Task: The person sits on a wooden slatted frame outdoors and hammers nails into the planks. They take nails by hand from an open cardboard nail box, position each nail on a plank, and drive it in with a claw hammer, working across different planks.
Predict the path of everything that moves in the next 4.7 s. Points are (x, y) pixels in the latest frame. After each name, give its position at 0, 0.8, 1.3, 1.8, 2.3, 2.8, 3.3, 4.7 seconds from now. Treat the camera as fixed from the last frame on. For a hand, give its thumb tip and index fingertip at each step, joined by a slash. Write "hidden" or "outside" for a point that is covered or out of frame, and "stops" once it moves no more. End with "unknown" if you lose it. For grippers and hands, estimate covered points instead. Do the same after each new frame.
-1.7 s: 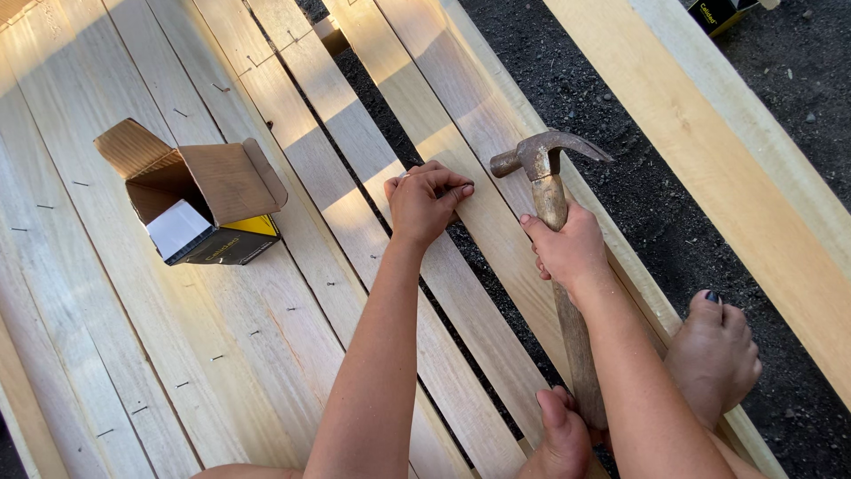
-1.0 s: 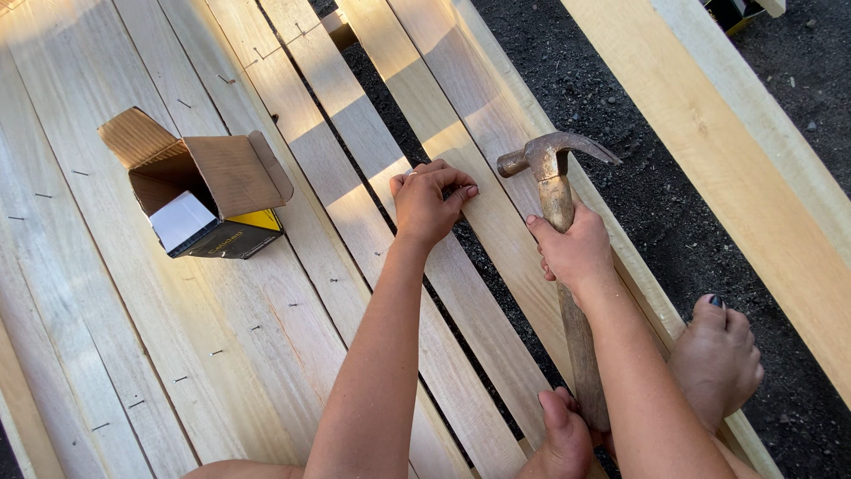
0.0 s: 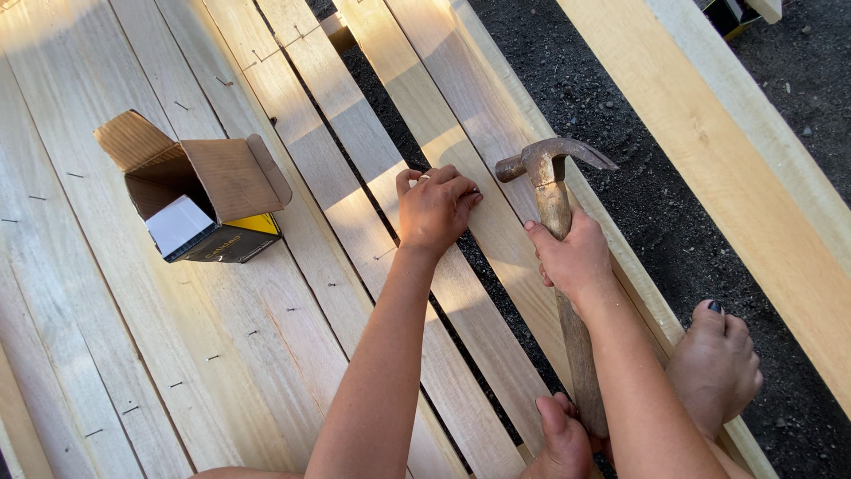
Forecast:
claw hammer with wooden handle: (560, 234) (529, 235) (509, 233) (528, 211) (397, 253) (442, 255) (570, 228) (344, 250)
left hand: (477, 195)/(471, 196) (481, 201)/(475, 192) (434, 210)/(442, 163) (365, 189)/(373, 158) (257, 190)/(255, 182) (246, 181)/(236, 178) (224, 152)/(210, 159) (267, 223)/(267, 221)
right hand: (527, 225)/(538, 231) (510, 238)/(535, 244) (494, 238)/(524, 242) (502, 218)/(522, 221) (374, 263)/(407, 271) (419, 260)/(436, 272) (547, 206)/(548, 224) (307, 248)/(321, 239)

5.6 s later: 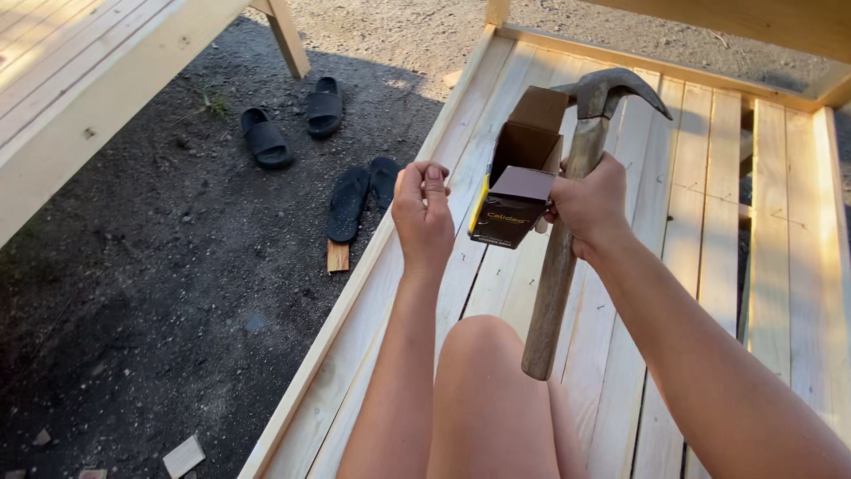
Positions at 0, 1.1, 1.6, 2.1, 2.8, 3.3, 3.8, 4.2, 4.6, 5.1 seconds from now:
claw hammer with wooden handle: (574, 186) (289, 222) (238, 205) (234, 264) (299, 292) (296, 291) (287, 298) (278, 300) (259, 302) (130, 305)
open cardboard nail box: (519, 176) (255, 250) (222, 240) (238, 298) (277, 293) (280, 296) (271, 302) (260, 305) (247, 303) (160, 342)
left hand: (435, 168)/(445, 177) (260, 374)/(262, 382) (249, 370)/(251, 377) (253, 371)/(252, 375) (253, 366)/(252, 367) (248, 366)/(244, 367) (238, 372)/(235, 369) (226, 375)/(222, 371) (246, 406)/(248, 410) (377, 371)/(377, 373)
right hand: (537, 178)/(558, 173) (270, 242)/(274, 221) (236, 227)/(226, 214) (244, 271)/(224, 265) (305, 290)/(286, 286) (301, 294)/(283, 289) (297, 295)/(276, 292) (293, 293)/(270, 290) (277, 296)/(259, 291) (165, 307)/(137, 304)

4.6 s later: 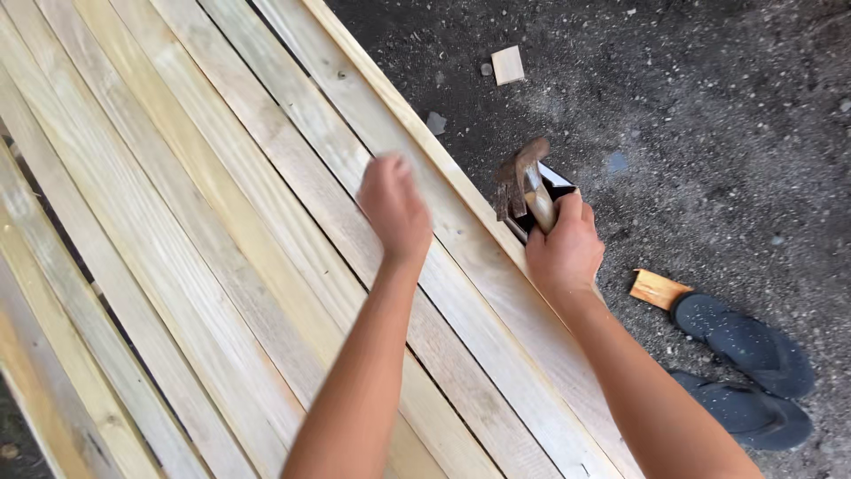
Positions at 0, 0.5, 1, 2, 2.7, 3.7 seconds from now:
claw hammer with wooden handle: (540, 206) (551, 80) (342, 110) (508, 312) (503, 312) (498, 298)
open cardboard nail box: (551, 190) (499, 106) (329, 149) (347, 134) stops
left hand: (403, 175)/(402, 175) (393, 304)/(393, 303) (396, 303)/(394, 302) (418, 252)/(416, 254) (422, 255)/(420, 257) (393, 268)/(389, 235)
right hand: (539, 229)/(556, 211) (536, 120)/(549, 89) (343, 133)/(360, 114) (489, 314)/(513, 316) (481, 315)/(506, 305) (478, 304)/(504, 297)

